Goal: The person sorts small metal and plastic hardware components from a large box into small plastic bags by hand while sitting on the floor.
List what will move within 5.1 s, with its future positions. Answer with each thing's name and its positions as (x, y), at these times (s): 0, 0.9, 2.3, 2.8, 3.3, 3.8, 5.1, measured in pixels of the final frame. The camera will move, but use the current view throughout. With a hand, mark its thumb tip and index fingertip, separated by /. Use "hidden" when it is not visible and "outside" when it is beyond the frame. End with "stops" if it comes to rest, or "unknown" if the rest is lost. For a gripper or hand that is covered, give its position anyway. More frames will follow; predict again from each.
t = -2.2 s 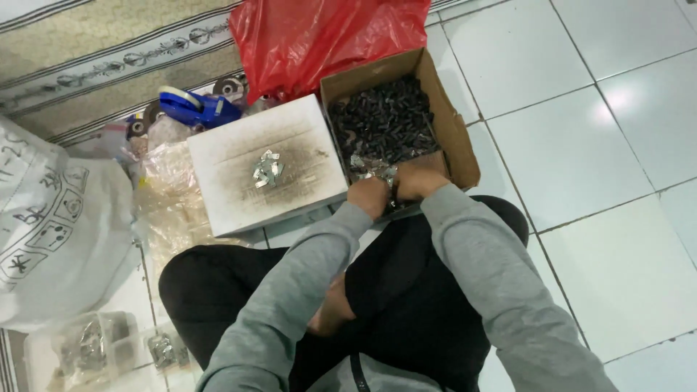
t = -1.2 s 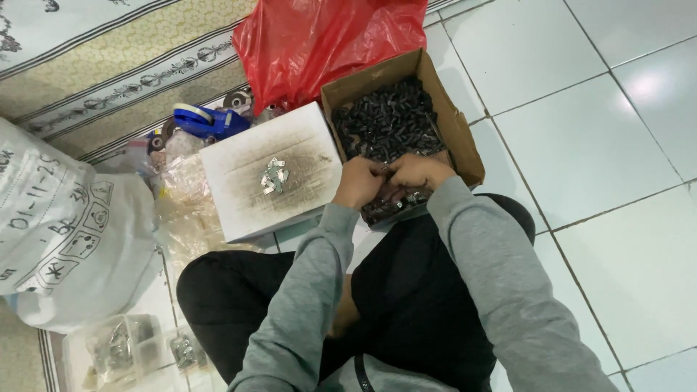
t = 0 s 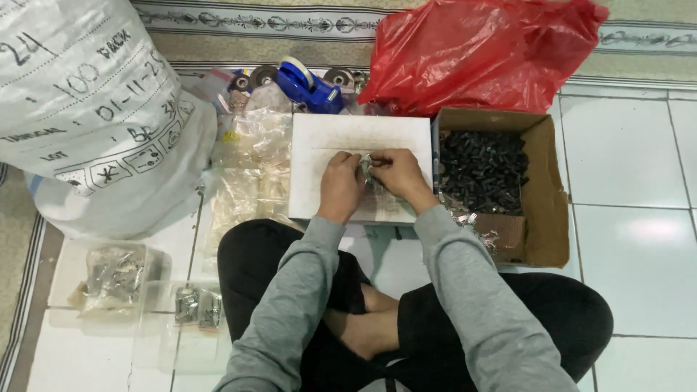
left hand: (356, 170)/(360, 160) (353, 199)/(344, 173) (464, 222)/(460, 230) (465, 231)/(459, 237) (467, 232)/(462, 238) (481, 232)/(479, 233) (335, 165)/(335, 156)
right hand: (371, 171)/(371, 156) (380, 191)/(379, 164) (470, 230)/(469, 238) (480, 233)/(479, 230) (489, 232)/(487, 236) (487, 228)/(485, 225) (387, 169)/(382, 156)

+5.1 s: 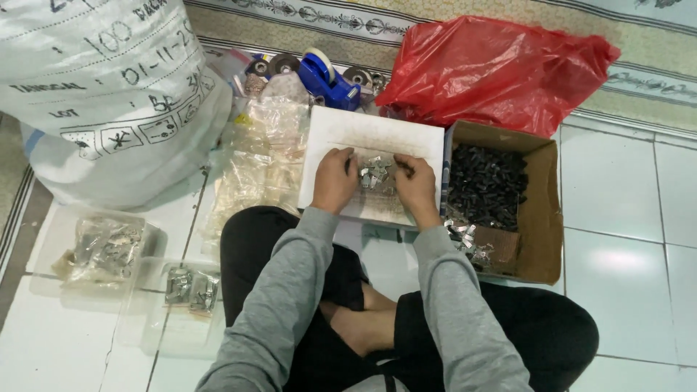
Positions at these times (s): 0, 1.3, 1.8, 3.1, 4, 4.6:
small clear plastic bag: hidden hidden hidden (370, 251) (366, 269) (367, 262)
left hand: (353, 159)/(352, 150) (274, 158)/(276, 150) (286, 146)/(284, 147) (373, 265)/(375, 240) (364, 268)/(365, 263) (356, 261)/(354, 265)
right hand: (400, 169)/(396, 157) (402, 195)/(399, 182) (404, 194)/(401, 183) (369, 251)/(373, 252) (369, 262)/(367, 265) (379, 259)/(378, 254)

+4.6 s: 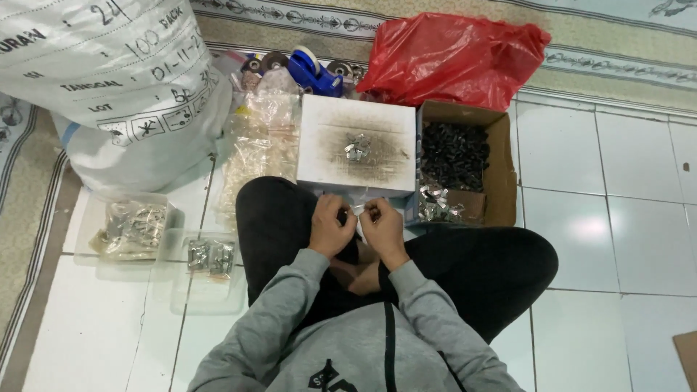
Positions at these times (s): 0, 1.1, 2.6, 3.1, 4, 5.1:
small clear plastic bag: (358, 213) (347, 166) (335, 150) stops
left hand: (349, 212)/(347, 214) (361, 178)/(349, 154) (347, 156)/(335, 134) (347, 159)/(336, 137) (344, 153)/(331, 132) (344, 153)/(331, 133)
right hand: (368, 212)/(366, 208) (353, 164)/(355, 157) (359, 140)/(359, 128) (344, 148)/(338, 137) (353, 148)/(349, 135) (348, 137)/(350, 119)

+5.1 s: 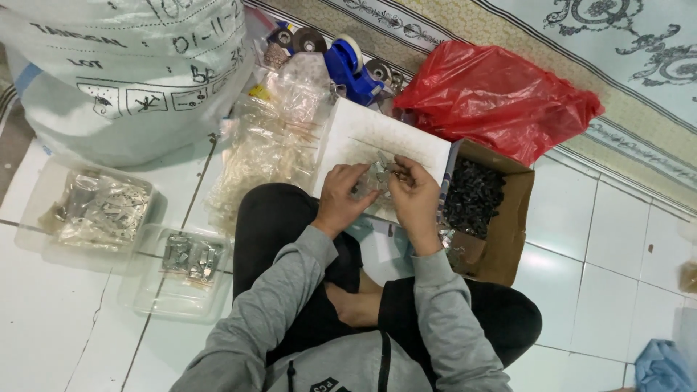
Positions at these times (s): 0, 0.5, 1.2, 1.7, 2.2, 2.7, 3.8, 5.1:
small clear plastic bag: (369, 182) (371, 182) (354, 177) (368, 178) stops
left hand: (380, 191)/(372, 165) (379, 193)/(372, 167) (372, 177)/(359, 153) (378, 186)/(369, 162) (379, 188)/(371, 163) (377, 186)/(368, 161) (379, 187)/(369, 161) (379, 181)/(366, 155)
right hand: (391, 177)/(398, 156) (390, 183)/(393, 164) (383, 184)/(390, 171) (399, 174)/(397, 175) (387, 164)/(383, 160) (400, 172)/(402, 163) (393, 172)/(397, 165) (382, 188)/(391, 170)

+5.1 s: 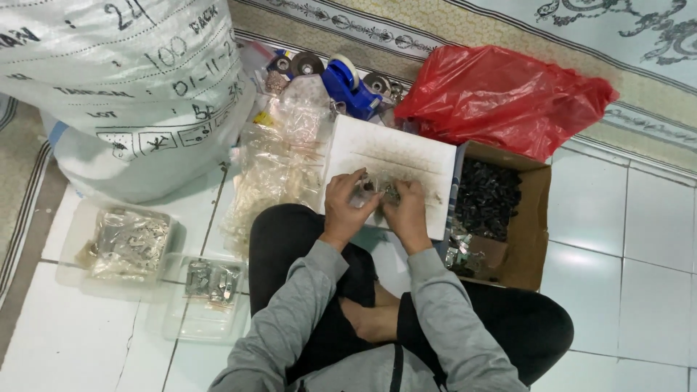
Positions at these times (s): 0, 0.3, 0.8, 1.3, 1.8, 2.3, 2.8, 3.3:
right hand: (385, 200)/(393, 182) (385, 193)/(389, 184) (402, 188)/(405, 183) (392, 186)/(394, 176) (389, 200)/(394, 196) (383, 181)/(385, 176) (383, 179)/(383, 173) (371, 188)/(378, 184)

